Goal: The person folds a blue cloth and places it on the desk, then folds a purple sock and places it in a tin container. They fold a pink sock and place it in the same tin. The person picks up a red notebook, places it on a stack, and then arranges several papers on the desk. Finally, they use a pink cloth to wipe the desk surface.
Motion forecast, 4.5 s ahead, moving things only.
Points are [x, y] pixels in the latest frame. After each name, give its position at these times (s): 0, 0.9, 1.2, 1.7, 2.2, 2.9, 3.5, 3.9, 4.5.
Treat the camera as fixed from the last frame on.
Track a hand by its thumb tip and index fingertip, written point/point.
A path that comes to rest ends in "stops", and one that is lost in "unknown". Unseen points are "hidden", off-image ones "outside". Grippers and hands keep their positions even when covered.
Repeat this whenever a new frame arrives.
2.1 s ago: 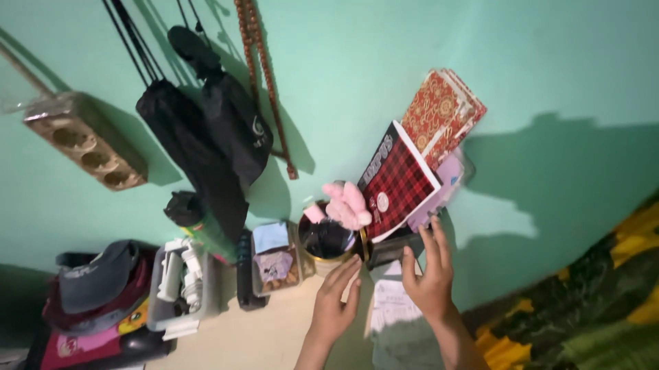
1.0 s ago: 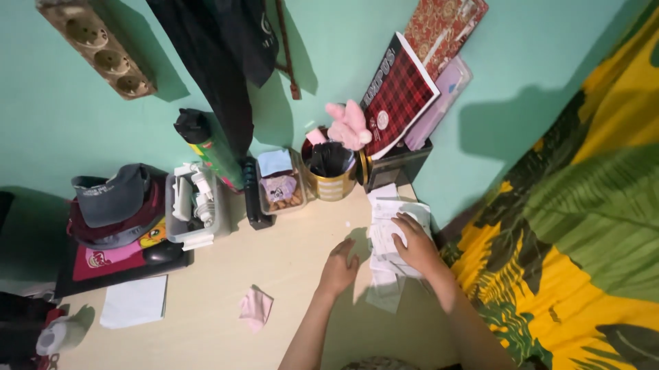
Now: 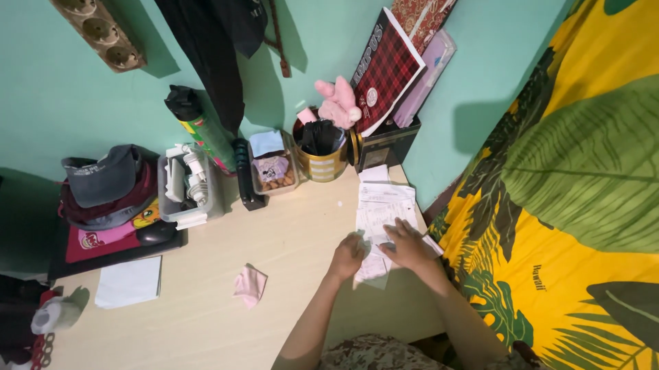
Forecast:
stack of white papers: [383, 228] [348, 239] [330, 246] [297, 258] [292, 261] [291, 253] [294, 258] stops
left hand: [366, 248]/[363, 236] [335, 267]/[332, 253] [316, 273]/[315, 259] [284, 282]/[282, 268] [280, 282]/[279, 268] [321, 268]/[321, 254] [356, 265]/[355, 250] [362, 268]/[362, 253] [354, 272]/[353, 259]
right hand: [379, 249]/[382, 226] [346, 267]/[346, 244] [329, 274]/[329, 251] [299, 288]/[296, 265] [302, 284]/[298, 263] [345, 269]/[343, 250] [382, 264]/[381, 246] [399, 264]/[398, 246] [404, 257]/[394, 240]

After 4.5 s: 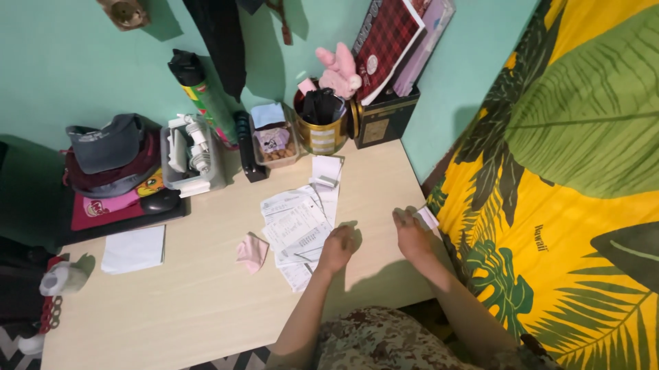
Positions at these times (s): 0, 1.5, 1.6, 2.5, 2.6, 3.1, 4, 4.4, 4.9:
small curled white receipt: [426, 218] [316, 209] [314, 209] [301, 221] stops
left hand: [354, 240]/[353, 229] [286, 242]/[288, 231] [284, 243]/[285, 232] [289, 232]/[285, 219] [290, 231]/[285, 215] [289, 229]/[286, 215] [272, 233]/[268, 220] [253, 245]/[250, 232] [226, 264]/[220, 250]
right hand: [403, 230]/[393, 214] [323, 227]/[311, 224] [320, 229]/[309, 227] [323, 207]/[322, 192] [326, 197]/[328, 183] [324, 195]/[323, 182] [314, 199]/[308, 186] [301, 205]/[292, 197] [267, 224]/[259, 219]

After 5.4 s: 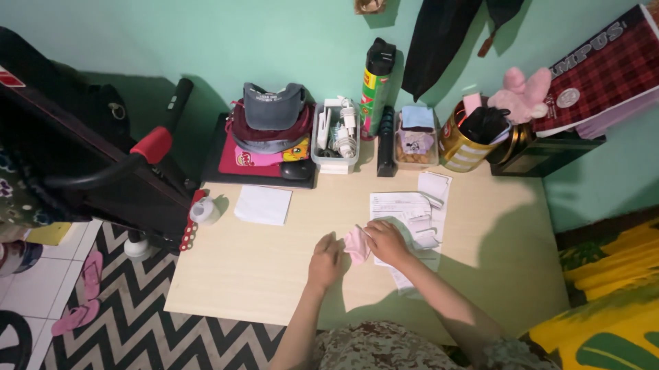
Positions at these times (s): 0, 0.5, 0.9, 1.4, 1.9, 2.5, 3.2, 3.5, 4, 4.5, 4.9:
small pink cloth: [355, 245] [355, 249] [356, 245] [370, 245] [380, 241] [421, 237] [476, 227] [474, 243] [469, 247] stops
left hand: [342, 251]/[340, 242] [338, 253]/[336, 243] [343, 244]/[341, 233] [361, 241]/[359, 236] [372, 236]/[372, 236] [403, 239]/[404, 233] [436, 258]/[437, 249] [443, 262]/[444, 252] [441, 271]/[449, 255] [435, 270]/[436, 250] [432, 269]/[432, 250]
right hand: [366, 237]/[364, 230] [362, 242]/[361, 238] [360, 242]/[359, 234] [366, 239]/[363, 231] [386, 235]/[387, 234] [433, 230]/[430, 227] [486, 230]/[483, 223] [479, 259]/[474, 250] [471, 257]/[472, 243] [463, 264]/[461, 247] [455, 257]/[459, 242]

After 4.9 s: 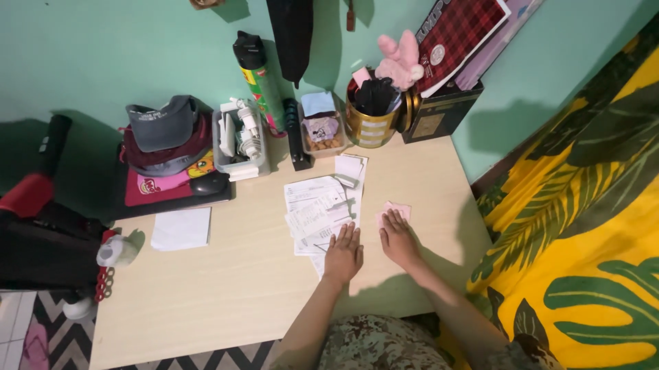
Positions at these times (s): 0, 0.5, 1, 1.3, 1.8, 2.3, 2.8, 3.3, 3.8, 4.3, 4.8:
small pink cloth: [393, 216] [390, 213] [414, 212] [427, 212] [443, 210] [452, 198] [439, 199] [458, 190] [441, 178] [447, 182] [451, 168]
left hand: [362, 247]/[359, 228] [364, 245]/[361, 225] [383, 243]/[382, 223] [395, 242]/[392, 220] [408, 238]/[403, 218] [412, 231]/[405, 213] [415, 224]/[405, 206] [417, 214]/[407, 198] [418, 212]/[408, 197] [415, 205]/[408, 189] [413, 202]/[406, 186]
right hand: [381, 230]/[382, 214] [381, 232]/[378, 213] [408, 233]/[404, 215] [422, 234]/[416, 215] [439, 232]/[433, 214] [447, 219]/[442, 199] [436, 219]/[428, 206] [445, 207]/[449, 188] [432, 197]/[431, 180] [443, 197]/[439, 186] [440, 183]/[448, 166]

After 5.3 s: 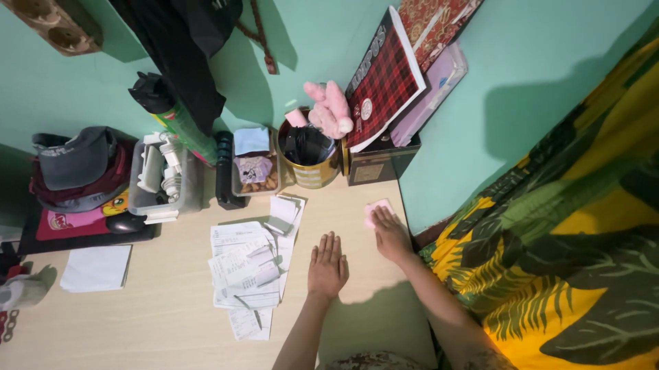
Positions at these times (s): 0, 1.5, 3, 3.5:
small pink cloth: [377, 212] [372, 191] [369, 192] [342, 197]
left hand: [345, 257]/[338, 236] [342, 244]/[335, 223] [332, 243]/[326, 224] [320, 244]/[318, 228]
right hand: [375, 231]/[368, 212] [378, 203]/[368, 190] [356, 204]/[369, 185] [345, 213]/[338, 196]

